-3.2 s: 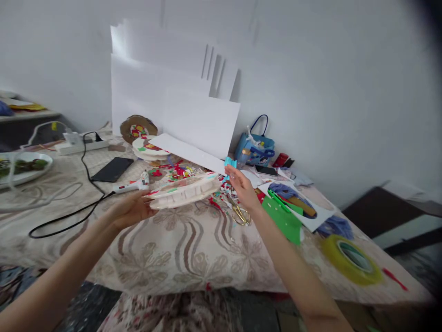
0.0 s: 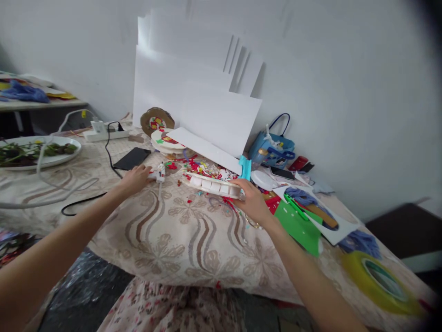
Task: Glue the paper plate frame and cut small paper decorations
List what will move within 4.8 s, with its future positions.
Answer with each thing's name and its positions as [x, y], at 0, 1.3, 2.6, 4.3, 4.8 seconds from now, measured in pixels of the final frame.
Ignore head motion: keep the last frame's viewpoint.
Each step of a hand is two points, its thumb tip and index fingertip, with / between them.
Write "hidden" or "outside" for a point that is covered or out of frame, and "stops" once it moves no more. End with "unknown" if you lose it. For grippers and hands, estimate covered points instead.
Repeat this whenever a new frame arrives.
white hot glue gun: [155, 173] [189, 203] [185, 200] hidden hidden
left hand: [156, 180]/[154, 176] [175, 213]/[181, 211] [170, 214]/[170, 215] unknown

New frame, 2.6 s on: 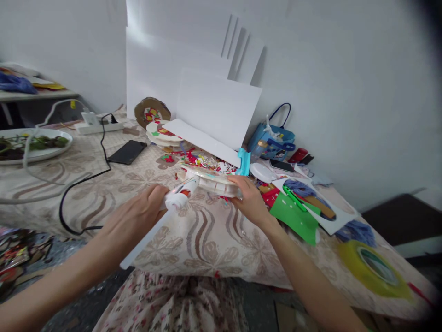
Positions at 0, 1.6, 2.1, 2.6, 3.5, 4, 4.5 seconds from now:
white hot glue gun: [181, 193] hidden hidden hidden [182, 204] [186, 201] hidden

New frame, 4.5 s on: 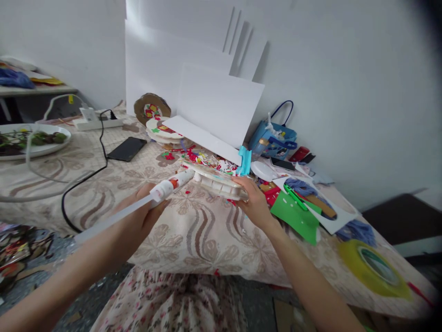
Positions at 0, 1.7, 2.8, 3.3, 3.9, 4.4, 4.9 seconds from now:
round white plate frame with flowers and clear window: [215, 181] hidden [207, 190] stops

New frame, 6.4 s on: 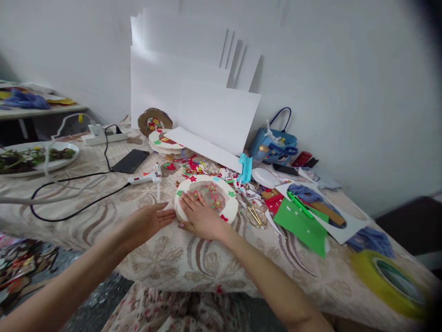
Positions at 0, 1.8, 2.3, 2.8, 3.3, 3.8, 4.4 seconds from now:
round white plate frame with flowers and clear window: hidden [195, 179] [188, 188] [162, 189] [155, 176] [179, 164] [206, 197]
left hand: [167, 208]/[171, 207] [210, 241]/[188, 187] [192, 264]/[155, 208] [179, 257]/[149, 212] [163, 240]/[142, 201] [151, 195]/[157, 175] [183, 210]/[184, 201]

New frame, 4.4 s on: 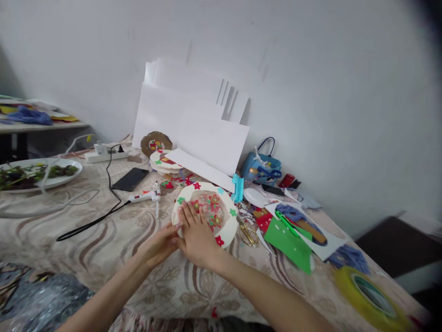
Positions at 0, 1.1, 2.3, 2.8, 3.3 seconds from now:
left hand: [184, 227]/[185, 218] [182, 218]/[183, 213] [175, 230]/[169, 211] [148, 197]/[149, 193] [138, 201]/[137, 196]
right hand: [174, 236]/[179, 209] [170, 225]/[179, 206] [171, 225]/[179, 208] unknown

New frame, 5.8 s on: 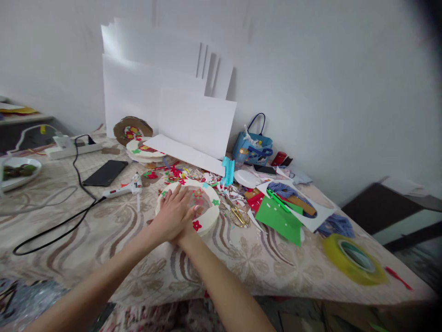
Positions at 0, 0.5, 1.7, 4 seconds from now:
left hand: [197, 207]/[196, 195] [198, 207]/[199, 196] [199, 204]/[200, 194] [234, 201]/[230, 202]
right hand: [162, 214]/[160, 199] [151, 197]/[150, 190] [154, 201]/[155, 193] [155, 217]/[163, 198]

